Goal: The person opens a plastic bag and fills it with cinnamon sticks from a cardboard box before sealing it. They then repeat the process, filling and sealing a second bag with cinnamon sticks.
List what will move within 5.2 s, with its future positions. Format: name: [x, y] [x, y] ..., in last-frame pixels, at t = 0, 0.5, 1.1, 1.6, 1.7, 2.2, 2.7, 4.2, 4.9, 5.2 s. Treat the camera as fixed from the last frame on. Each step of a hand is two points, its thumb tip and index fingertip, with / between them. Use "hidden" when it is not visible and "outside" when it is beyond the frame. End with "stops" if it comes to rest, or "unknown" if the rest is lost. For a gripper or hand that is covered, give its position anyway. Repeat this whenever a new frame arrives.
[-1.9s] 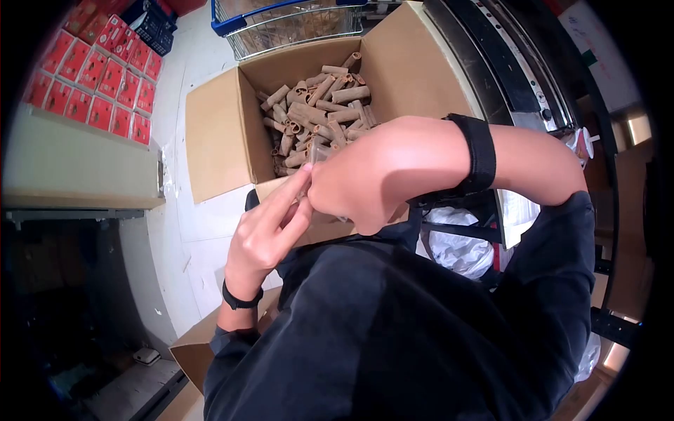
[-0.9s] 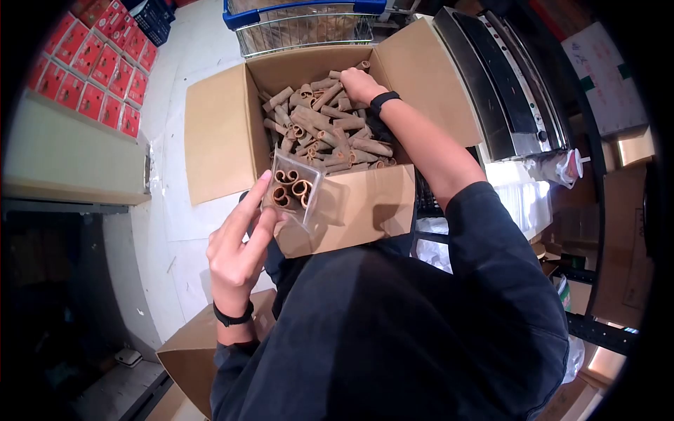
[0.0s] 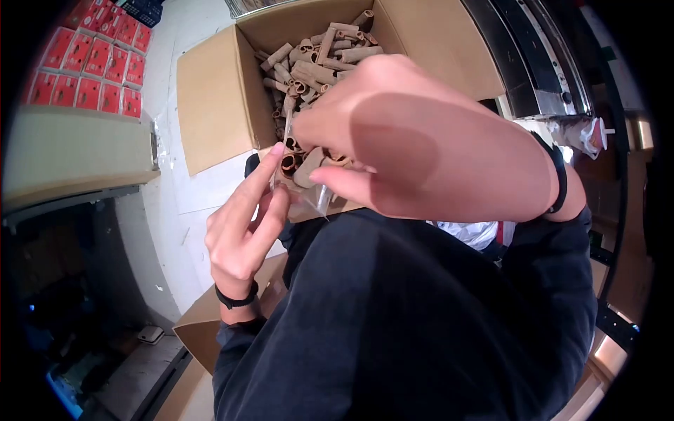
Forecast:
clear plastic zip bag: [303, 179] [306, 190] [314, 151] [304, 163] [312, 164] [323, 108] [325, 143] [360, 190] [357, 192] [349, 189]
cardboard box of cinnamon sticks: [318, 79] [318, 79] [318, 79] [318, 79] [318, 79] [318, 79] [318, 79] [318, 79] [341, 108] [329, 101]
left hand: [274, 185]/[276, 181] [274, 182]/[271, 165] [291, 175]/[288, 171] [275, 175]/[273, 171] [286, 171]/[285, 167] [313, 114]/[301, 100] [286, 94]/[305, 91] [364, 199]/[356, 181] [334, 174]/[338, 171] [325, 144]/[331, 147]
right hand: [339, 169]/[347, 153] [322, 172]/[309, 161] [387, 188]/[337, 163] [402, 169]/[337, 153] [394, 173]/[340, 156] [335, 125]/[341, 93] [364, 96]/[376, 113] [376, 191]/[375, 183] [380, 194]/[372, 182] [364, 171]/[362, 168]

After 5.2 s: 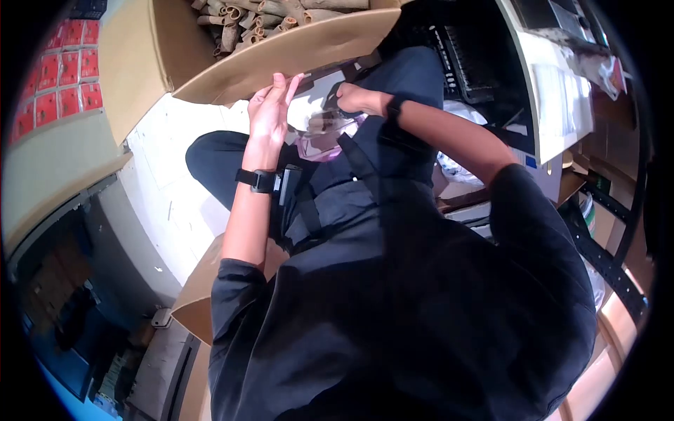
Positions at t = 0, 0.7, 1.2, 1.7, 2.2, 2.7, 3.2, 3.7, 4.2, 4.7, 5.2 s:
clear plastic zip bag: [326, 124] hidden hidden hidden hidden [319, 143] [265, 220] [307, 178] [305, 143] [249, 163] [226, 163]
cardboard box of cinnamon sticks: [274, 19] [271, 6] stops
left hand: [279, 72]/[290, 75] [287, 96]/[290, 95] [291, 120]/[294, 116] [268, 129]/[271, 120] [277, 103]/[281, 93] [242, 108]/[275, 139] [148, 254]/[146, 244] [274, 238]/[229, 255] [242, 180]/[236, 182] [227, 198]/[215, 195] [215, 190]/[202, 186]
right hand: [341, 101]/[339, 98] [347, 129]/[341, 122] [302, 66]/[305, 57] [286, 47]/[292, 40] [285, 54]/[290, 46] [272, 138]/[267, 126] [289, 207]/[255, 195] [318, 206]/[303, 129] [343, 178]/[354, 62] [289, 230]/[255, 203] [252, 175]/[226, 170]

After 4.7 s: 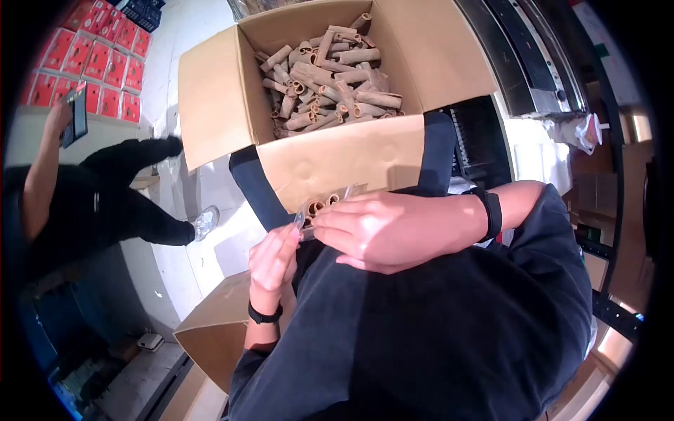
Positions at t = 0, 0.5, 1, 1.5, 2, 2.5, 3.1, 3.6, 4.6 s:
clear plastic zip bag: [319, 208] [293, 206] [306, 197] [300, 197] [307, 193] [308, 191] [307, 199] [297, 218] [299, 236]
cinnamon stick: hidden hidden hidden hidden hidden hidden [370, 43] [306, 187] [308, 222]
left hand: [295, 230]/[296, 224] [278, 224]/[275, 218] [279, 215]/[277, 207] [272, 216]/[270, 206] [279, 211]/[280, 199] [281, 206]/[281, 195] [277, 216]/[277, 203] [270, 240]/[267, 230] [283, 260]/[283, 252]
right hand: [348, 250]/[332, 230] [330, 215]/[309, 209] [287, 72]/[279, 64] [288, 57]/[289, 55] [299, 46]/[307, 43] [363, 54]/[363, 55] [368, 43]/[368, 34] [320, 182]/[312, 175] [330, 229]/[336, 213]

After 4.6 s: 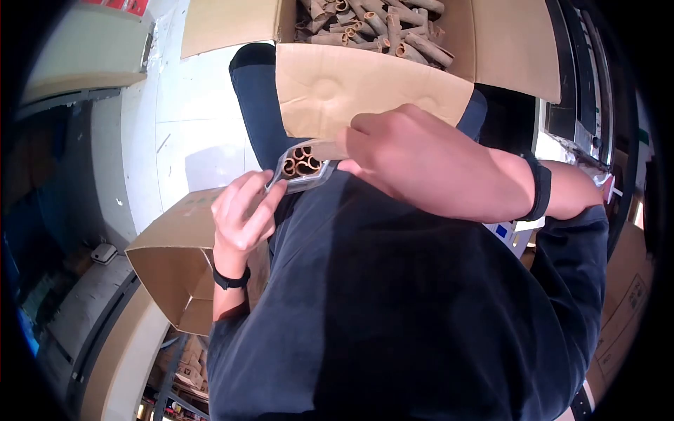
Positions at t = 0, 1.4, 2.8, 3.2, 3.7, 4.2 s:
clear plastic zip bag: [302, 165] [295, 183] [301, 169] [298, 164] [304, 161] [305, 160]
cinnamon stick: [330, 151] [299, 178] [303, 171] hidden hidden hidden
left hand: [273, 190]/[277, 181] [291, 217]/[299, 213] [293, 207]/[298, 203] [293, 207]/[301, 200] [295, 212]/[308, 201] [285, 210]/[307, 197]
right hand: [355, 169]/[369, 151] [308, 182]/[316, 168] [346, 193]/[330, 176] [337, 181]/[293, 151] [344, 184]/[320, 160] [336, 186]/[314, 164]

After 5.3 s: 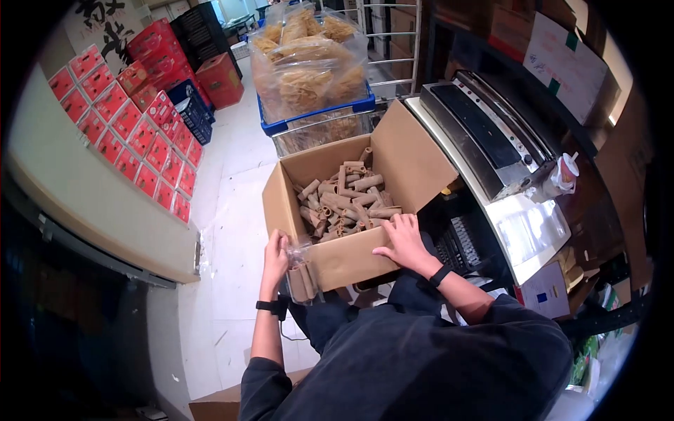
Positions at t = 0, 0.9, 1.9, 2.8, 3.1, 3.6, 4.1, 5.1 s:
clear plastic zip bag: [300, 277] [269, 268] [277, 162] [268, 148] [276, 179] [315, 226] [326, 232] [360, 219]
cardboard box of cinnamon sticks: [342, 205] [347, 201] [347, 201] [347, 201] [347, 201] [350, 193] [342, 192] [340, 185]
wire cart with blue rim: [318, 116] [318, 116] [314, 118] [314, 108] [311, 102] stops
left hand: [285, 235]/[286, 240] [236, 233]/[233, 243] [265, 131]/[270, 128] [253, 119]/[252, 104] [248, 137]/[242, 111] [282, 190]/[280, 175] [289, 215]/[293, 201] [332, 191]/[334, 191]
right hand: [375, 249]/[382, 220] [379, 180]/[375, 161] [353, 101]/[369, 101] [355, 78]/[373, 79] [422, 175]/[426, 162] [395, 233]/[391, 203] [404, 227]/[399, 199] [374, 184]/[377, 191]

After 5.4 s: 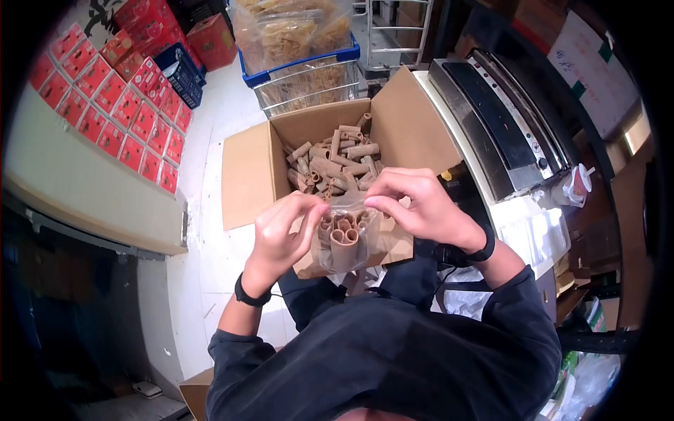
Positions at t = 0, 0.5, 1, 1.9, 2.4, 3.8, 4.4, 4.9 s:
clear plastic zip bag: [343, 232] [325, 223] [319, 232] [329, 250] [308, 246] [331, 219] [318, 248] [302, 278]
left hand: [320, 202]/[319, 201] [293, 196]/[291, 196] [289, 199]/[283, 197] [301, 219]/[294, 213] [232, 194]/[234, 201] [238, 157]/[297, 150] [279, 229]/[273, 229] [253, 275]/[247, 280]
right hand: [371, 197]/[374, 194] [341, 177]/[344, 177] [344, 186]/[350, 180] [339, 213]/[346, 204] [350, 184]/[370, 166] [328, 169]/[333, 160] [324, 234]/[330, 218] [339, 252]/[338, 240]

